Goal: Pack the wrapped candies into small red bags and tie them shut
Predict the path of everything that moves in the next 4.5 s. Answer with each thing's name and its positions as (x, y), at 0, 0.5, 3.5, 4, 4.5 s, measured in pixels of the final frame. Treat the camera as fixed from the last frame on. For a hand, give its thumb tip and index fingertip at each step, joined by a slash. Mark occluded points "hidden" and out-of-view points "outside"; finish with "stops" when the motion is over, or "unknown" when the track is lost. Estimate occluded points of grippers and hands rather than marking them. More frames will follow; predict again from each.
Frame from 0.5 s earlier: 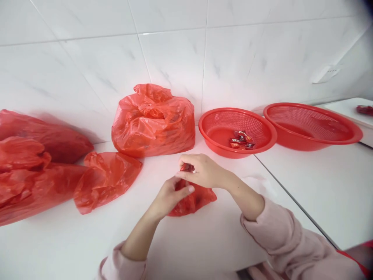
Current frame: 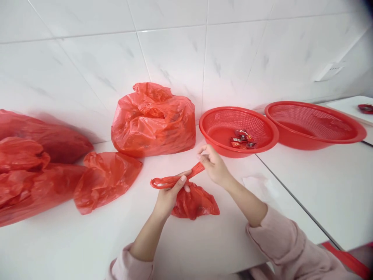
small filled red plastic bag: (192, 200) (187, 194) hidden hidden hidden
small thin red plastic bag: (111, 177) (111, 177) (111, 177) (114, 173) (155, 186)
crumpled small red plastic bag: (103, 184) (103, 184) (103, 184) (108, 179) (146, 198)
left hand: (187, 175)/(192, 177) (189, 188)/(189, 187) unknown
right hand: (197, 157)/(198, 158) (198, 179)/(191, 176) (191, 195)/(194, 198) (191, 195)/(194, 199) (171, 197)/(169, 194)

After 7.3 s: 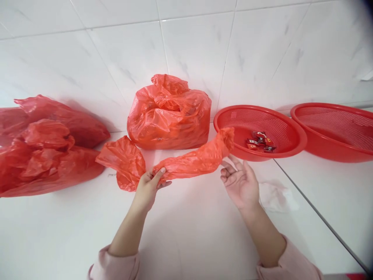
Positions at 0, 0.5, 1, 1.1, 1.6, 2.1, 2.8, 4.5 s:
small thin red plastic bag: (195, 162) (186, 189) (186, 171) (186, 172) (202, 184) (198, 188) (207, 188) (213, 192)
left hand: (165, 169)/(164, 173) (169, 187)/(161, 204) (144, 169)/(158, 163) (153, 172)/(154, 164) (184, 182)/(183, 187) (175, 174)/(173, 173) (171, 189)/(186, 179) (187, 184)/(189, 171)
right hand: (240, 162)/(228, 160) (219, 169)/(220, 158) (216, 183)/(208, 170) (220, 180)/(213, 167) (229, 174)/(213, 166) (224, 193)/(212, 191) (226, 194)/(212, 182) unknown

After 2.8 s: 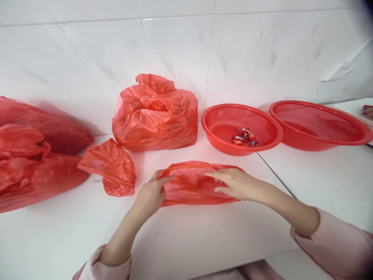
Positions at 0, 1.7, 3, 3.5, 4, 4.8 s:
small thin red plastic bag: (197, 184) (202, 184) (198, 184) (196, 180) (197, 182) (190, 188)
red candy packet with white label: hidden hidden (234, 135) (234, 135) (223, 143) (187, 170)
left hand: (162, 189)/(177, 177) (177, 182)/(179, 170) (176, 180)/(179, 170) (177, 180)/(178, 167) (176, 179)/(178, 167) (177, 180)/(180, 174)

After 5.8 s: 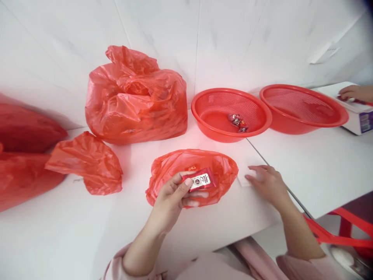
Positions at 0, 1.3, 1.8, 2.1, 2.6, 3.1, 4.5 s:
white tissue: (247, 174) (203, 160) (191, 168) (203, 156) (221, 144) (178, 166) (190, 180)
red candy packet with white label: (199, 180) (207, 180) (204, 175) (202, 172) (200, 168) hidden (181, 162)
left hand: (194, 179)/(196, 175) (215, 179)/(219, 173) (197, 166)/(203, 159) (197, 165)/(205, 158) (195, 162)/(204, 164) (175, 160)/(197, 150) (174, 158)/(190, 153)
right hand: (250, 171)/(252, 166) (212, 151)/(202, 150) (207, 166)/(208, 146) (203, 165)/(201, 150) (224, 148)/(223, 132) (187, 182)/(176, 160) (202, 186)/(191, 184)

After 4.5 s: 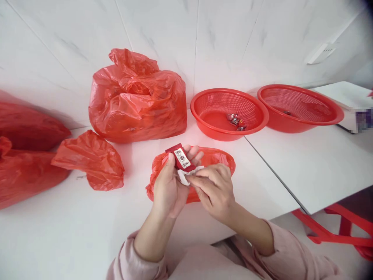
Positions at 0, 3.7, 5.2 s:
white tissue: (189, 175) (244, 163) (244, 163)
red candy packet with white label: (181, 158) (186, 174) (186, 174)
small dark wrapped candy: hidden (231, 123) (179, 166)
left hand: (174, 154)/(189, 149) (142, 202)/(121, 195) (143, 200)/(129, 192)
right hand: (200, 180)/(189, 178) (231, 120)/(230, 120) unknown

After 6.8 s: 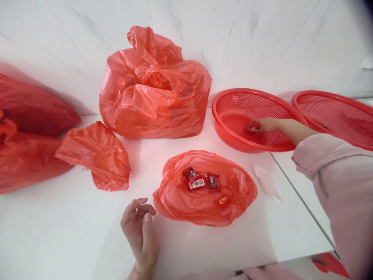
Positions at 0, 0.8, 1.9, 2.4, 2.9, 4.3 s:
white tissue: (267, 181) hidden (265, 174) (274, 178) (218, 157) (196, 171)
maroon candy packet with white emblem: (254, 128) (213, 176) (209, 226) (201, 209) hidden (201, 203)
left hand: (149, 214)/(135, 202) (149, 216)/(136, 205) (208, 219)/(215, 222) (192, 188)/(207, 186) (200, 186)/(219, 193) (185, 178)/(195, 162)
right hand: (255, 134)/(252, 129) (221, 187)/(206, 170) (269, 183)/(262, 171) (270, 190)/(268, 184) (214, 182)/(212, 179) (207, 198)/(204, 190)

